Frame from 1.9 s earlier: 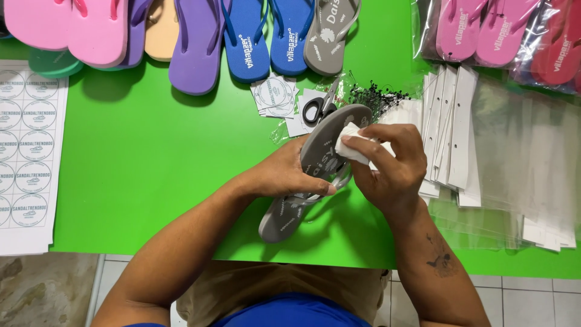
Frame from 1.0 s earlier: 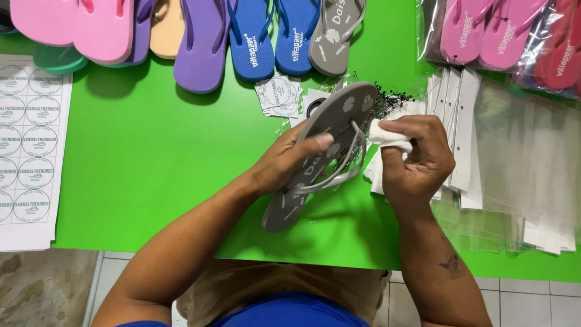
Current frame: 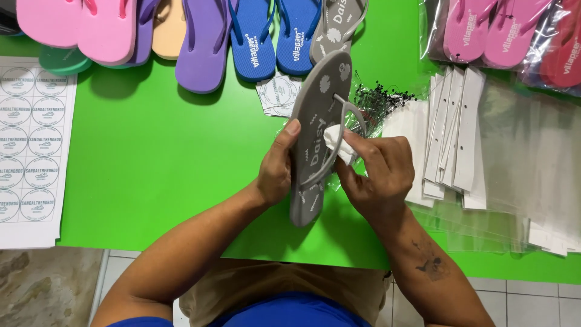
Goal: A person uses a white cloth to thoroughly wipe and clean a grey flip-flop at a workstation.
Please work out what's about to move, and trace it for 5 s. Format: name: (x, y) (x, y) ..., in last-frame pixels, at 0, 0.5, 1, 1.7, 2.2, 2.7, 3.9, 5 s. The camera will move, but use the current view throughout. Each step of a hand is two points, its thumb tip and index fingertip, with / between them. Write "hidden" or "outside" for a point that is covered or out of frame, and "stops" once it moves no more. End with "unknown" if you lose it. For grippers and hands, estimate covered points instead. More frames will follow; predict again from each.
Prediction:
grey Daisy flip-flop: (316, 138) (308, 131) (306, 129) (304, 122) (307, 125) (282, 111) (269, 105) (272, 106)
white cloth: (339, 143) (325, 172) (356, 163) (340, 157) (339, 164) (308, 171) (302, 211) (314, 187)
left hand: (297, 127)/(325, 124) (283, 114)/(318, 109) (277, 104)/(310, 99) (276, 116)/(301, 99) (280, 131)/(303, 97) (252, 105)/(288, 89) (233, 86)/(278, 84) (230, 78)/(274, 69)
right hand: (332, 144)/(345, 132) (317, 171)/(321, 161) (346, 165)/(349, 155) (331, 157)/(338, 152) (330, 160)/(336, 173) (305, 168)/(306, 161) (298, 221)/(290, 206) (317, 187)/(311, 189)

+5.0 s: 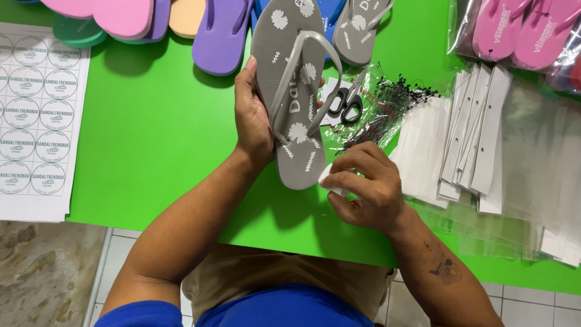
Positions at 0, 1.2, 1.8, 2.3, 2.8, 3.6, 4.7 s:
grey Daisy flip-flop: (293, 93) (326, 110) (327, 149) (324, 153) (324, 154) (320, 147) (309, 129)
white cloth: (330, 180) (323, 190) (418, 122) (386, 123) (384, 122) (366, 130) (327, 161)
left hand: (253, 60)/(299, 53) (355, 138)/(324, 55) (335, 140)/(337, 134) (335, 141)/(332, 139) (335, 144)/(332, 141) (334, 141)/(332, 136) (312, 121)/(312, 114)
right hand: (333, 180)/(327, 181) (326, 196)/(318, 164) (419, 120)/(427, 108) (387, 122)/(382, 111) (389, 127)/(386, 107) (373, 135)/(370, 114) (333, 159)/(323, 153)

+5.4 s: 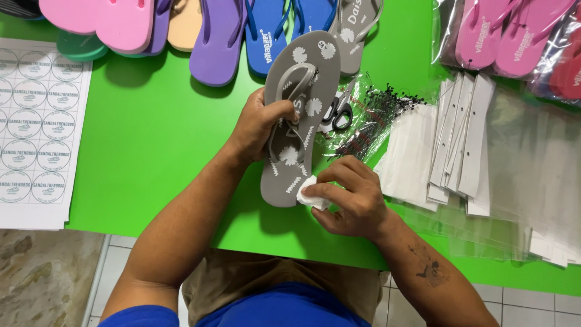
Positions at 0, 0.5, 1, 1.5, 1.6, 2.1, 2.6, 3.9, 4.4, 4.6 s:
grey Daisy flip-flop: (298, 122) (312, 176) (308, 170) (310, 155) (310, 150) (300, 126) (273, 96) (303, 193) (300, 177) (304, 155)
white cloth: (311, 193) (412, 116) (414, 115) (387, 128) (377, 134) (336, 158) (342, 160) (380, 142) (394, 127) (398, 129)
left hand: (297, 115)/(298, 103) (320, 178)/(329, 163) (318, 164)/(325, 153) (319, 144)/(323, 133) (318, 141)/(320, 131) (303, 111)/(300, 104) (272, 79)/(257, 81) (317, 196)/(320, 187) (311, 176)/(318, 163) (312, 147)/(317, 135)
right hand: (307, 195)/(305, 191) (408, 120)/(409, 107) (410, 121)/(410, 111) (379, 129)/(388, 120) (369, 135)/(381, 124) (331, 160)/(334, 151) (337, 161)/(338, 153) (373, 147)/(366, 141) (390, 137)/(385, 123) (397, 135)/(394, 121)

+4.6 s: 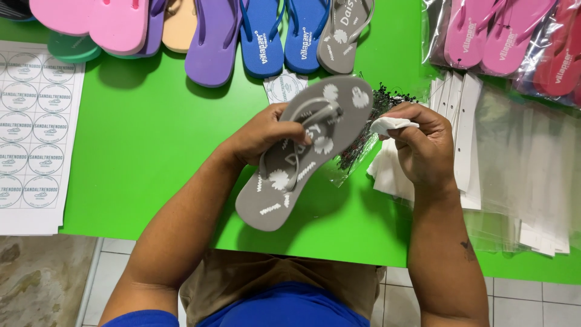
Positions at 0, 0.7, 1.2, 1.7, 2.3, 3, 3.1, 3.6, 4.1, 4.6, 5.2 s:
grey Daisy flip-flop: (302, 152) (299, 78) (290, 176) (292, 191) (294, 181) (295, 172) (296, 171) (300, 160) (301, 151) (291, 127) (262, 96)
white cloth: (392, 125) (368, 147) (388, 163) (388, 120) (381, 124) (381, 120) (380, 119) (372, 122) (353, 133) (343, 151) (333, 168)
left hand: (311, 144)/(315, 132) (200, 68)/(276, 61) (288, 90)/(329, 152) (324, 171)/(332, 171) (320, 158)/(331, 156) (317, 145)/(325, 143) (317, 144)/(324, 142) (317, 128)/(319, 127) (313, 116)/(313, 117) (289, 88)/(287, 89) (234, 62)/(231, 67)
right hand: (392, 132)/(389, 118) (366, 150)/(356, 143) (389, 170)/(379, 174) (389, 127)/(386, 116) (374, 135)/(373, 124) (373, 126)/(374, 116) (373, 124)/(377, 113) (364, 123)/(371, 118) (343, 138)/(350, 127) (336, 150)/(342, 145) (321, 167)/(333, 159)

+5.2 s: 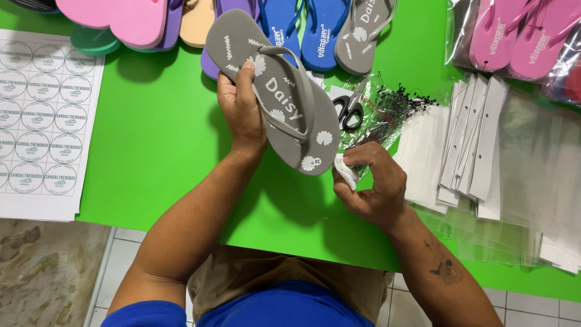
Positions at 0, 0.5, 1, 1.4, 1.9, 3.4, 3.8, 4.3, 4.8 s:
grey Daisy flip-flop: (276, 94) (267, 75) (318, 99) (293, 70) (314, 76) (335, 147) (339, 143) (314, 109) (327, 128)
white cloth: (345, 171) (327, 179) (397, 123) (381, 147) (385, 145) (407, 147) (408, 148) (392, 152) (387, 154)
left hand: (250, 60)/(246, 65) (230, 56)/(228, 58) (281, 70)/(281, 66) (255, 57)/(256, 55) (274, 65)/(271, 61) (342, 133)/(341, 128) (347, 130)/(345, 127) (311, 84)/(327, 91) (309, 98)/(322, 105)
right hand: (333, 170)/(346, 162) (322, 181)/(329, 172) (394, 126)/(402, 119) (376, 149)/(377, 148) (387, 145)/(382, 143) (401, 142)/(392, 143) (407, 146)/(396, 145) (390, 149)/(385, 151) (383, 151)/(380, 155)

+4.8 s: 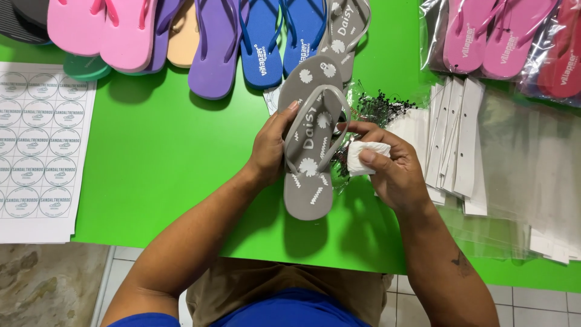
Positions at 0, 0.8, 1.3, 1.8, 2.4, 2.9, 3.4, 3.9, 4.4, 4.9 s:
grey Daisy flip-flop: (310, 136) (335, 144) (358, 129) (341, 137) (313, 144) (220, 175) (216, 175) (219, 173) (221, 162) (221, 162)
white cloth: (367, 157) (381, 147) (402, 140) (373, 159) (374, 146) (371, 144) (371, 142) (360, 147) (360, 149) (358, 154)
left hand: (291, 108)/(304, 114) (312, 126)/(321, 126) (320, 149)/(337, 126) (329, 153)/(332, 115) (305, 118)/(294, 93) (210, 152)/(191, 123) (220, 184)/(224, 117) (223, 182)/(233, 121) (235, 124)/(255, 84) (334, 38)/(342, 28)
right hand: (362, 154)/(360, 158) (377, 144)/(375, 145) (401, 136)/(400, 136) (367, 154)/(368, 156) (370, 143)/(369, 148) (367, 141)/(366, 144) (367, 138)/(367, 141) (351, 143)/(353, 147) (353, 145)/(353, 149) (352, 150)/(353, 152)

